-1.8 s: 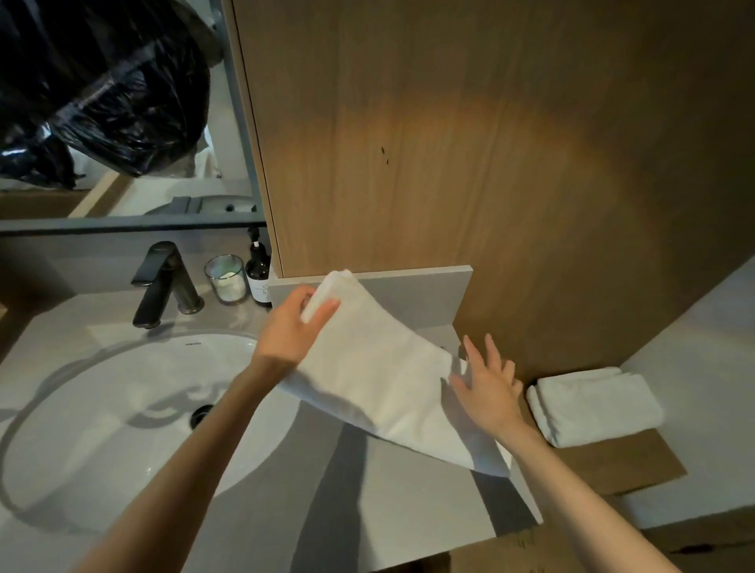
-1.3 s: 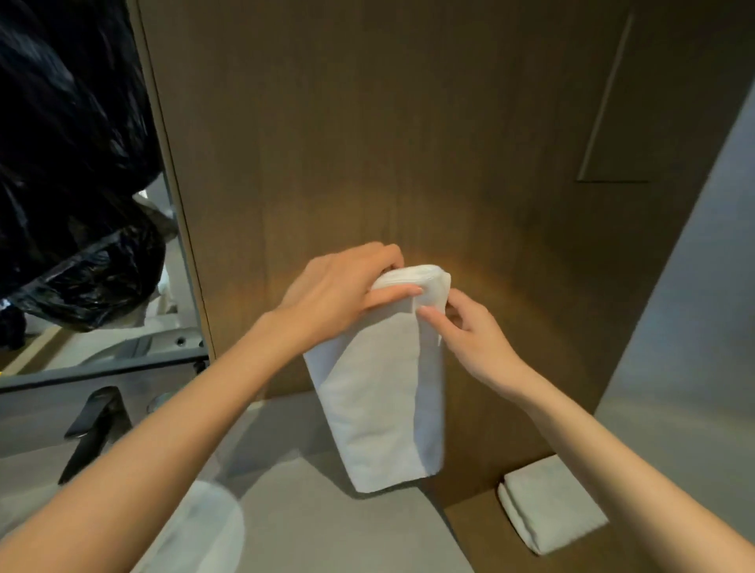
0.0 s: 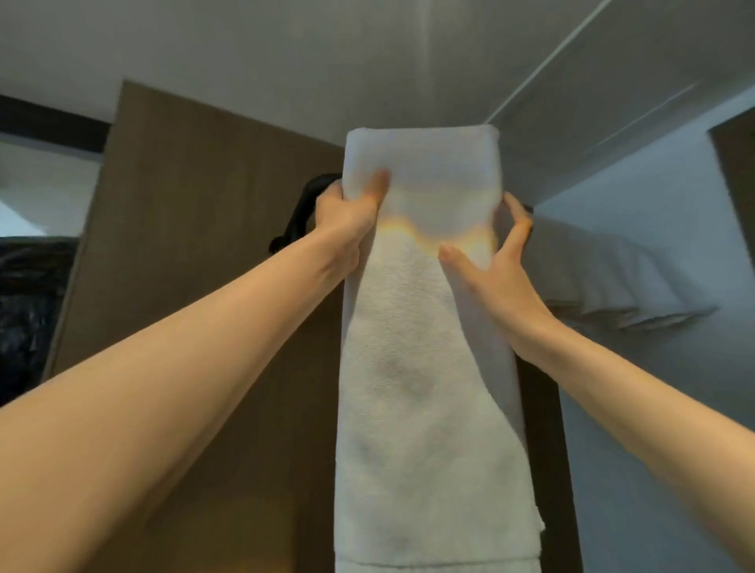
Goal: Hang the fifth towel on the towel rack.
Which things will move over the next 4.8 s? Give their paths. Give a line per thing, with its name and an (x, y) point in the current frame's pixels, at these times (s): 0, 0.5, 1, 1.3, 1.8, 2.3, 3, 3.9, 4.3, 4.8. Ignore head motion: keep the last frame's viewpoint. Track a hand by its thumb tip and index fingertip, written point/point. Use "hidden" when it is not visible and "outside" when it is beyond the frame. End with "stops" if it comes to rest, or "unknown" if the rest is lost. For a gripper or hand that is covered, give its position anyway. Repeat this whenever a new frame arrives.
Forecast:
white hand towel: (427, 354) (424, 255) (435, 239) (426, 261) (425, 263) (432, 259) (383, 241) (381, 238) (392, 234) (396, 236)
left hand: (385, 168)/(371, 185) (409, 167)/(402, 123) (425, 208)/(400, 160) (422, 206)/(392, 163) (361, 225)/(338, 193) (384, 219)/(371, 197) (374, 250)/(362, 226) (374, 289)/(362, 250) (359, 273)/(370, 255) (387, 277)/(360, 243)
right hand: (442, 240)/(500, 187) (465, 165)/(482, 128) (455, 163)/(460, 147) (429, 175)/(418, 168) (392, 183)/(398, 165) (392, 178)/(397, 163) (370, 248)/(378, 184) (384, 205)/(382, 166) (367, 234)/(385, 184) (423, 210)/(430, 172)

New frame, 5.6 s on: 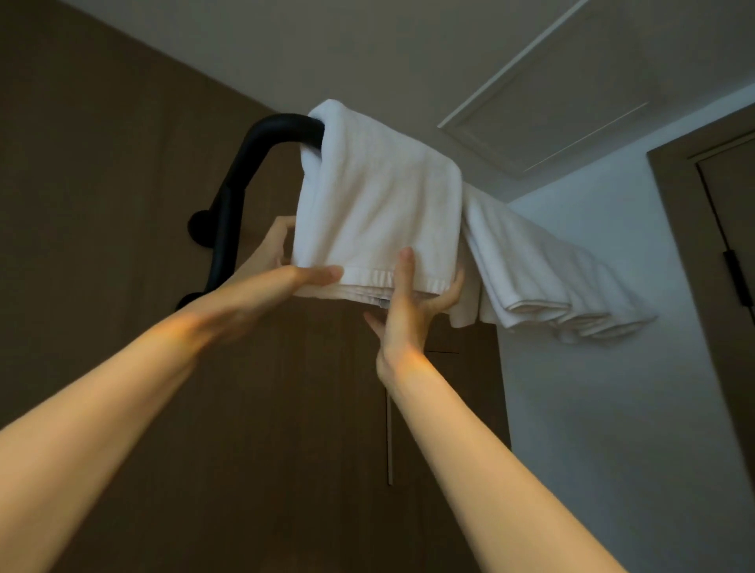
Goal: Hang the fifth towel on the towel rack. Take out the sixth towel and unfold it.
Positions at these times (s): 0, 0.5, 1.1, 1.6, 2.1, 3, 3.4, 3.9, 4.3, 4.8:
white hand towel: (380, 207) (386, 208) (390, 203) (416, 197) (442, 191) hidden hidden hidden hidden hidden
left hand: (344, 271)/(319, 222) (350, 274)/(325, 227) (350, 262)/(310, 223) (379, 262)/(300, 218) (361, 347)/(340, 290) unknown
right hand: (403, 253)/(455, 263) (407, 242)/(389, 250) (418, 261)/(440, 267) (448, 261)/(479, 263) (510, 355)/(492, 338) unknown

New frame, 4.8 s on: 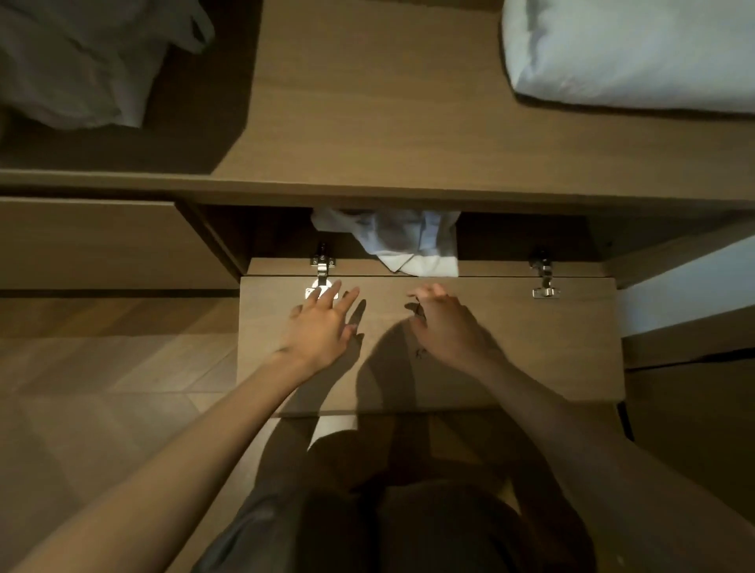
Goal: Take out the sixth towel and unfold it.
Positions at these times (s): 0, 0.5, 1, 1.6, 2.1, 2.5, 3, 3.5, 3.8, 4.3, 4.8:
white hand towel: (399, 239) (390, 231) (396, 267) (404, 282) (547, 241) hidden hidden hidden hidden hidden hidden
left hand: (354, 322)/(356, 282) (353, 320)/(349, 280) (353, 323)/(350, 282) (358, 291)/(361, 271) (507, 245)/(532, 182) unknown
right hand: (413, 312)/(407, 287) (390, 266)/(395, 239) (410, 312)/(419, 303) (444, 298)/(452, 291) (581, 260)/(562, 250) unknown

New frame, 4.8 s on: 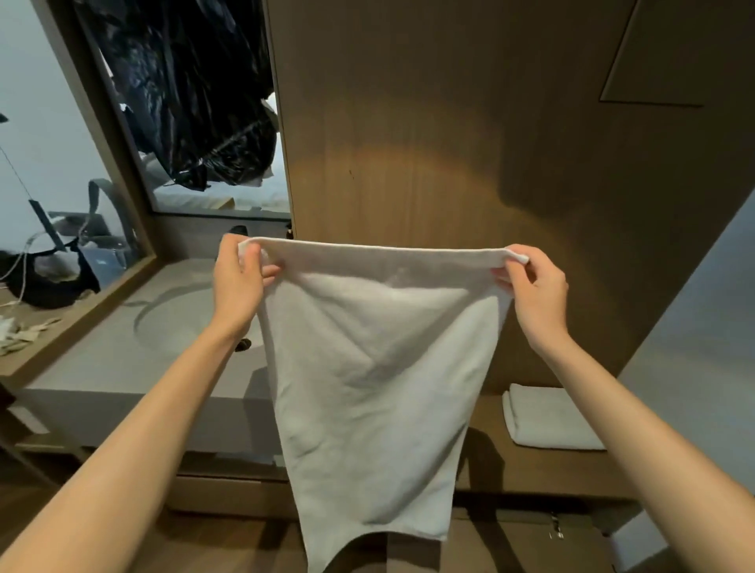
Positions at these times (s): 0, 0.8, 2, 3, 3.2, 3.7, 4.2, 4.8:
white hand towel: (375, 390) (350, 199) (336, 349) (330, 345) (330, 344) (325, 325) (322, 321) (315, 323)
left hand: (253, 243)/(259, 250) (264, 82)/(265, 83) (284, 324)/(287, 328) (388, 357)/(384, 348) (385, 351)/(382, 347) (387, 312)/(391, 316) (381, 303)/(384, 311) (371, 312)/(374, 309)
right hand: (509, 256)/(500, 249) (452, 96)/(448, 91) (428, 359)/(420, 364) (396, 356)/(408, 332) (391, 360)/(404, 340) (404, 319)/(402, 312) (384, 310)/(388, 306) (373, 304)/(377, 302)

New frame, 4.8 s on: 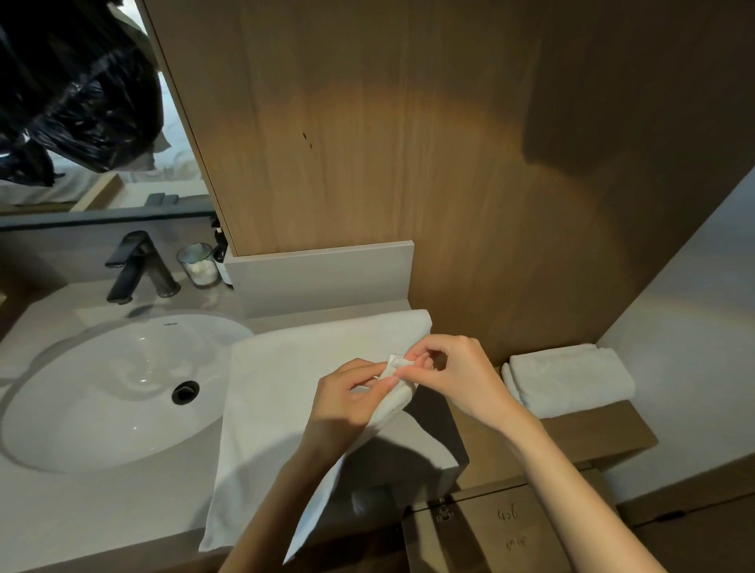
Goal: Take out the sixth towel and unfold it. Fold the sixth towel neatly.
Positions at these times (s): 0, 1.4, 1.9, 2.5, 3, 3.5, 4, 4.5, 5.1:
white hand towel: (307, 413) outside outside (351, 469) (339, 425) (344, 397) (345, 410) stops
left hand: (395, 381)/(394, 367) (158, 383)/(174, 337) (193, 554)/(182, 516) (193, 383)/(198, 378) (220, 334)/(216, 333) (243, 322)/(249, 324) (318, 336)/(316, 316) (295, 338)/(288, 320) (308, 393)/(306, 366)
right hand: (396, 369)/(401, 361) outside (649, 432)/(630, 441) (482, 327)/(472, 325) (445, 298)/(435, 293) (420, 306)/(407, 299) (334, 349)/(330, 330) (392, 325)/(402, 307) (353, 388)/(349, 367)

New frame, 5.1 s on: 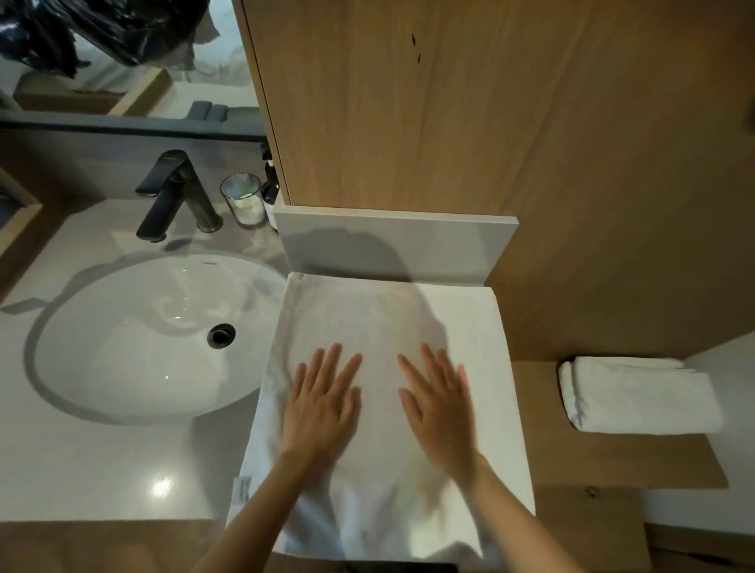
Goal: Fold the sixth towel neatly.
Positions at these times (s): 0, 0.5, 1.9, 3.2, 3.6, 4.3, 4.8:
white hand towel: (387, 413) (387, 413) (387, 413) (342, 404) (368, 413) (369, 430) (375, 394)
left hand: (353, 387)/(354, 352) (327, 400)/(320, 366) (259, 538)/(301, 485) (352, 509)/(364, 488) (418, 491)/(421, 477) (303, 317)/(306, 296) (272, 259)/(284, 248)
right hand: (406, 389)/(403, 360) (442, 403)/(452, 369) (489, 538)/(450, 477) (423, 416)/(409, 390) (436, 394)/(413, 376) (471, 338)/(468, 325) (488, 275)/(486, 274)

